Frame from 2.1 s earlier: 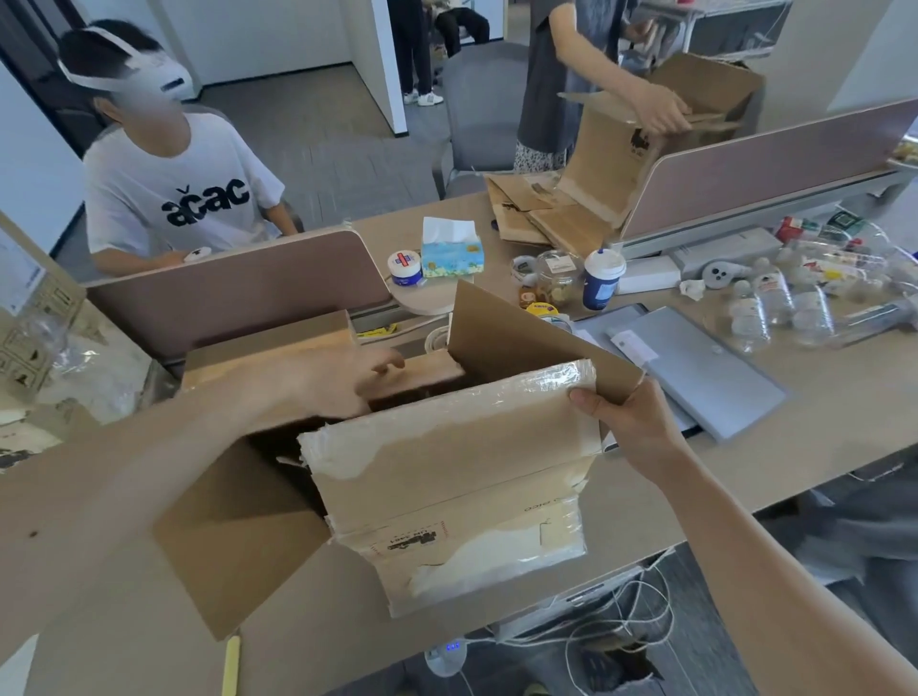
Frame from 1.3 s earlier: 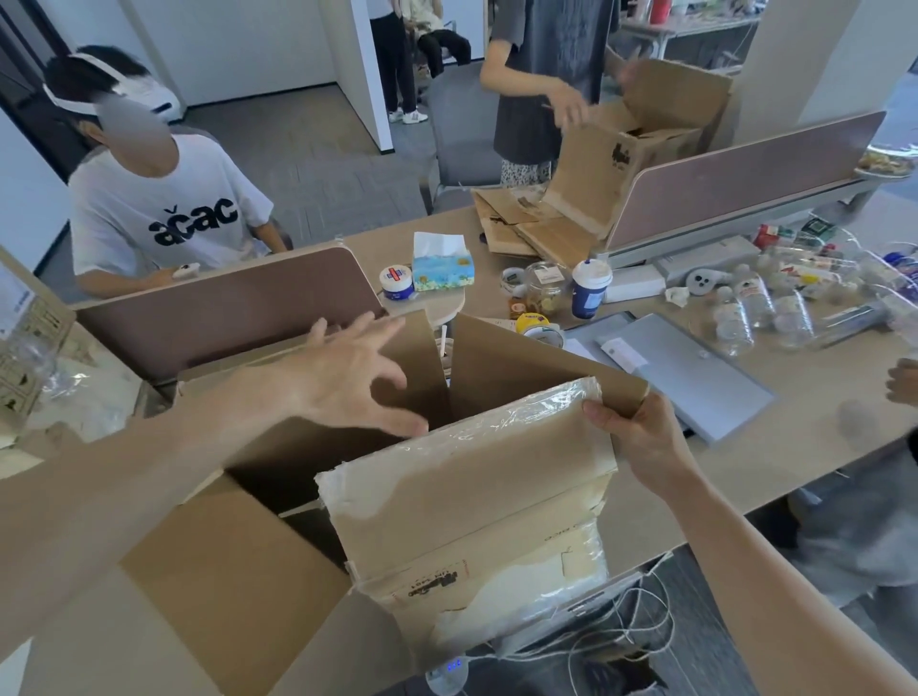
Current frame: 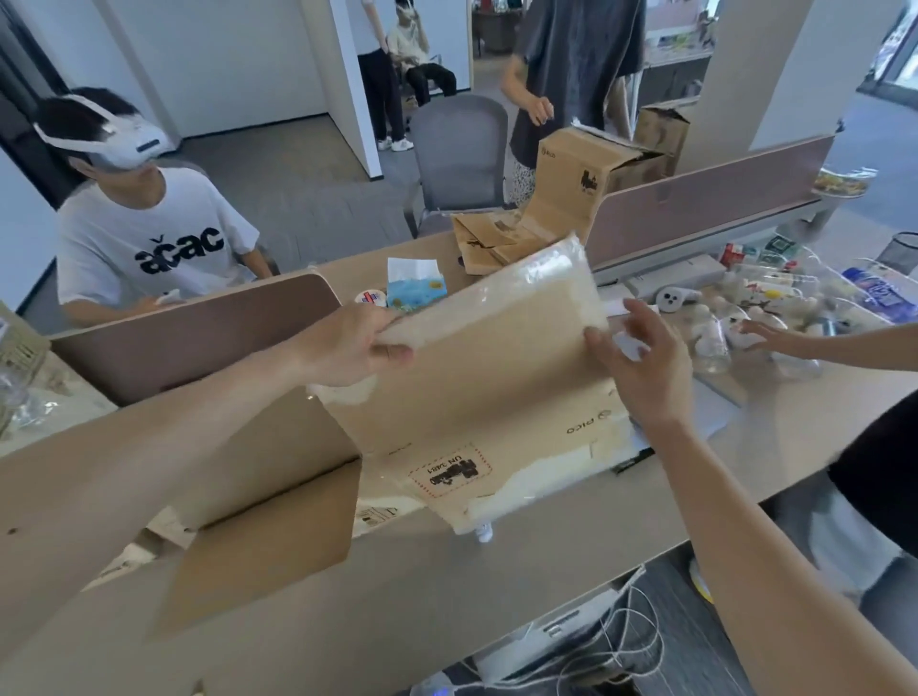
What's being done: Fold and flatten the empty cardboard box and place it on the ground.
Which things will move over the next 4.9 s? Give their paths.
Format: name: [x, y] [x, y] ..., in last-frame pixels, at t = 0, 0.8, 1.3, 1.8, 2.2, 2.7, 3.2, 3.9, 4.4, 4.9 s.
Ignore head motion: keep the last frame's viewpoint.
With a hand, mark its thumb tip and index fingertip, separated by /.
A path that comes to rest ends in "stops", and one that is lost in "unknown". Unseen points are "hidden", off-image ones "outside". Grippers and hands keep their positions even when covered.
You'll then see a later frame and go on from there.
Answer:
opened cardboard box with torn patches: [402, 445] [388, 498] [444, 615] [464, 643] [493, 603] [491, 602] [451, 617] [385, 658] [455, 616] [482, 602]
white VR controller: [483, 532] [483, 532] [483, 532] [483, 532] [483, 532] [483, 532] [483, 532] [483, 532] [496, 448] [532, 438]
left hand: [411, 349]/[400, 350] [226, 416]/[229, 429] [303, 531]/[306, 539] [330, 603]/[336, 596] [365, 589]/[362, 583] [356, 587]/[363, 594] [319, 593]/[310, 599] [248, 637]/[240, 642] [316, 603]/[317, 597] [366, 574]/[331, 550]
right hand: [590, 330]/[616, 308] [500, 421]/[501, 439] [560, 534]/[569, 555] [555, 544]/[562, 554] [564, 513]/[576, 510] [554, 510]/[566, 514] [518, 529]/[524, 531] [461, 563]/[451, 534] [521, 529]/[517, 511] [527, 507]/[518, 476]

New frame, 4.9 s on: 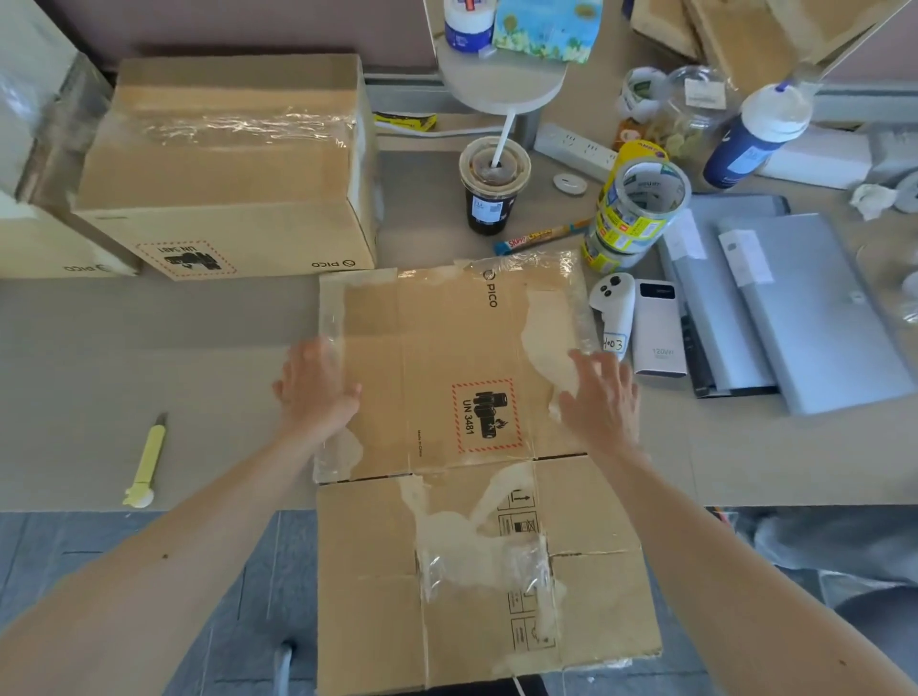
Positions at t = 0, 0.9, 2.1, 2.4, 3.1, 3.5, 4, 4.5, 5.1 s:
opened cardboard box with torn patches: [473, 466] [470, 455] [474, 463] [478, 468] [478, 469] [477, 463] [472, 478] [419, 501] outside
left hand: [356, 386]/[325, 345] [414, 311]/[400, 278] [439, 440]/[426, 397] [446, 512]/[427, 459] [443, 508]/[421, 456] [353, 416]/[312, 414] [325, 416]/[320, 423] [156, 464]/[168, 462] unknown
right hand: [570, 393]/[575, 352] [504, 301]/[520, 270] [529, 426]/[536, 387] [554, 494]/[566, 449] [563, 490]/[568, 452] [569, 411]/[607, 403] [577, 413]/[587, 421] [571, 395]/[582, 397] outside

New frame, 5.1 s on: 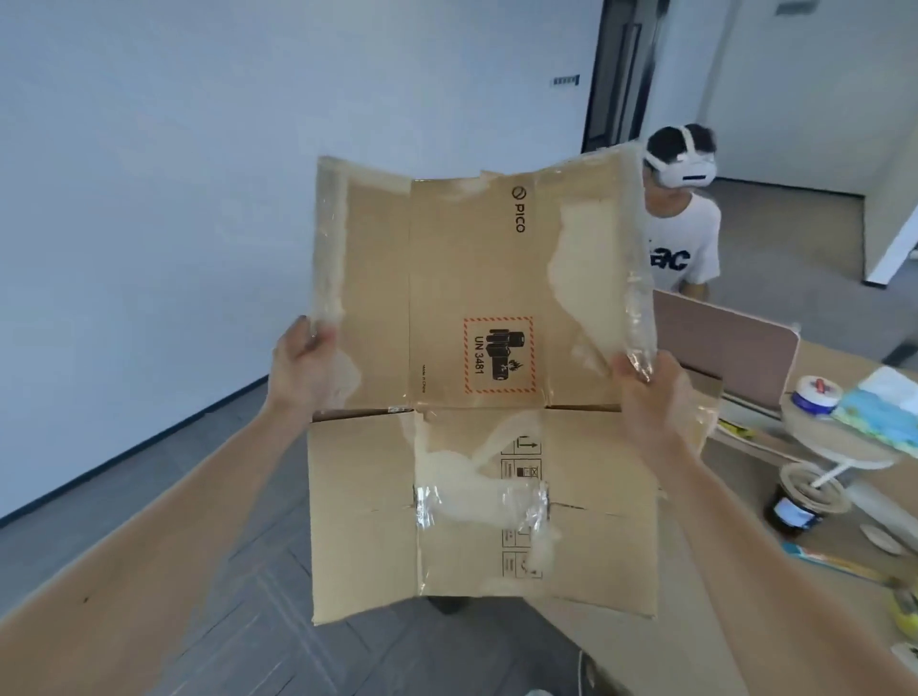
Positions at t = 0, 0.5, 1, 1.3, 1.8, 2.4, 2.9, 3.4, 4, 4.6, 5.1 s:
opened cardboard box with torn patches: [482, 402] [207, 308] [78, 298] [29, 305] outside [105, 402] [140, 454] [167, 481] [173, 488] stops
left hand: [334, 324]/[331, 338] outside outside outside outside outside [51, 451]/[52, 448] [95, 482]/[93, 481] [107, 493]/[103, 493] [104, 472]/[101, 472] [119, 370]/[124, 369]
right hand: [620, 353]/[628, 369] [307, 237]/[322, 253] [170, 225]/[187, 239] [112, 233]/[131, 247] [59, 274]/[73, 282] [134, 339]/[139, 344] [163, 399]/[158, 401] [188, 434]/[187, 437] [192, 445]/[192, 448] [180, 433]/[182, 434] [155, 356]/[155, 363]

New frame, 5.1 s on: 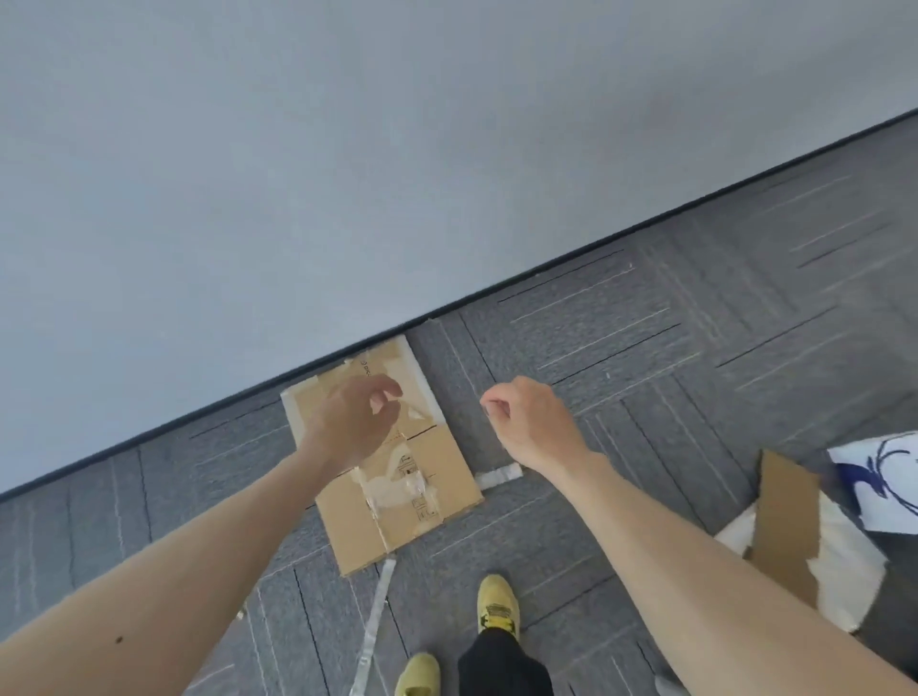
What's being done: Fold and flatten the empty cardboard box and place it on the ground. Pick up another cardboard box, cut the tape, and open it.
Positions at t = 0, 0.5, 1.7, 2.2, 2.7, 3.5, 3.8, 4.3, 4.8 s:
left hand: [391, 398]/[402, 394] outside unknown
right hand: [493, 396]/[483, 406] outside unknown

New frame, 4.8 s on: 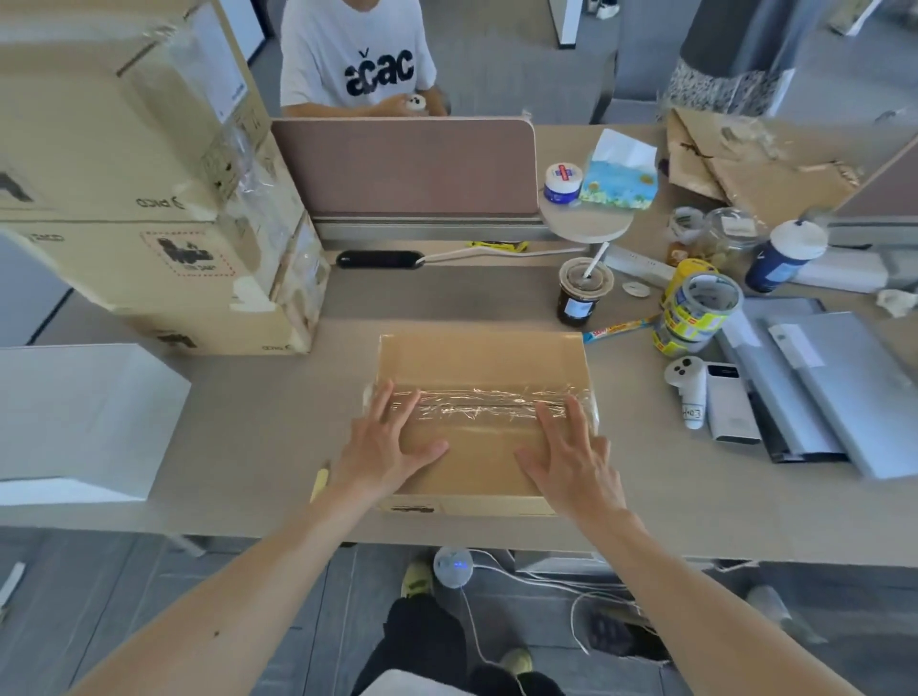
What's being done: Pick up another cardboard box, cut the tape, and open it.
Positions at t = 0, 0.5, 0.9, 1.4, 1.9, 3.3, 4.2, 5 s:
yellow utility knife: [320, 484] [320, 484] [319, 500] [323, 472] [352, 416] [391, 405] [414, 407] [453, 405]
left hand: [446, 442]/[415, 390] [355, 419]/[338, 407] [327, 483]/[303, 485] [320, 476]/[315, 492] [354, 401]/[355, 403] [393, 426]/[386, 373] stops
right hand: [519, 446]/[540, 404] [461, 426]/[467, 377] [391, 411]/[399, 381] [392, 415]/[400, 385] [364, 386]/[367, 407] [396, 398]/[407, 410] [414, 393]/[428, 398] [455, 391]/[472, 405]

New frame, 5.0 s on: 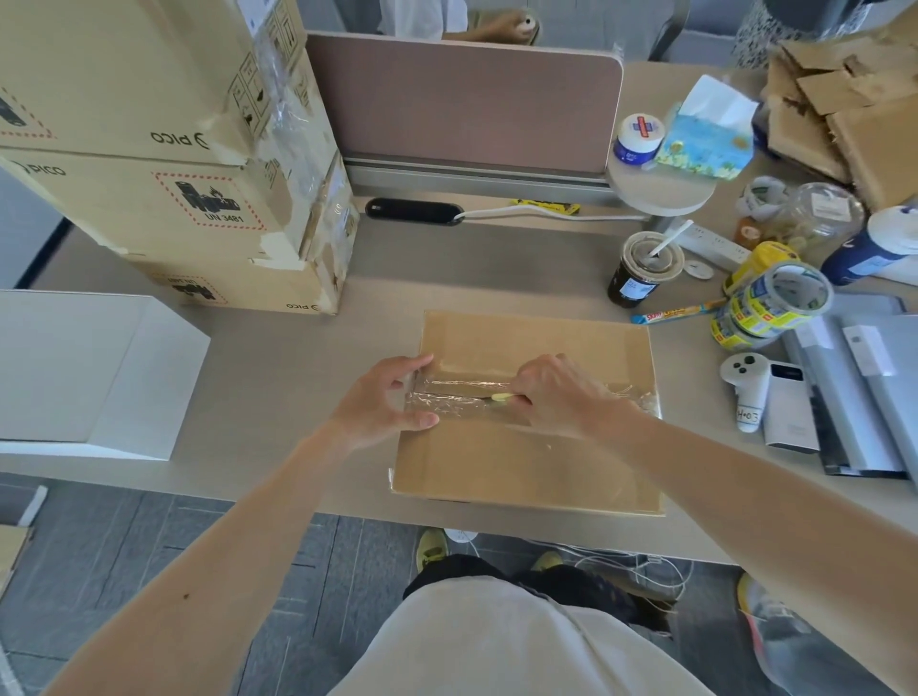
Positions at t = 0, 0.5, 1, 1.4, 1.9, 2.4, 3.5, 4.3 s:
small taped cardboard box: [531, 412] [530, 411] [533, 411] [535, 410] [536, 410] [541, 412] [560, 417] [566, 416]
yellow utility knife: [503, 397] [542, 400] [573, 403] [606, 405] [646, 408] [668, 410] [689, 406] [676, 399]
left hand: [434, 420]/[430, 355] [438, 419]/[441, 350] [525, 439]/[514, 350] [523, 440]/[516, 346] [522, 441]/[516, 346] [522, 443]/[516, 346] [586, 423]/[625, 330] [592, 410]/[635, 336]
right hand: [512, 386]/[528, 401] [549, 389]/[558, 396] [587, 392]/[585, 396] [616, 391]/[612, 394] [656, 396]/[640, 396] [686, 406]/[698, 419] [702, 418]/[690, 431] [691, 413]/[675, 422]

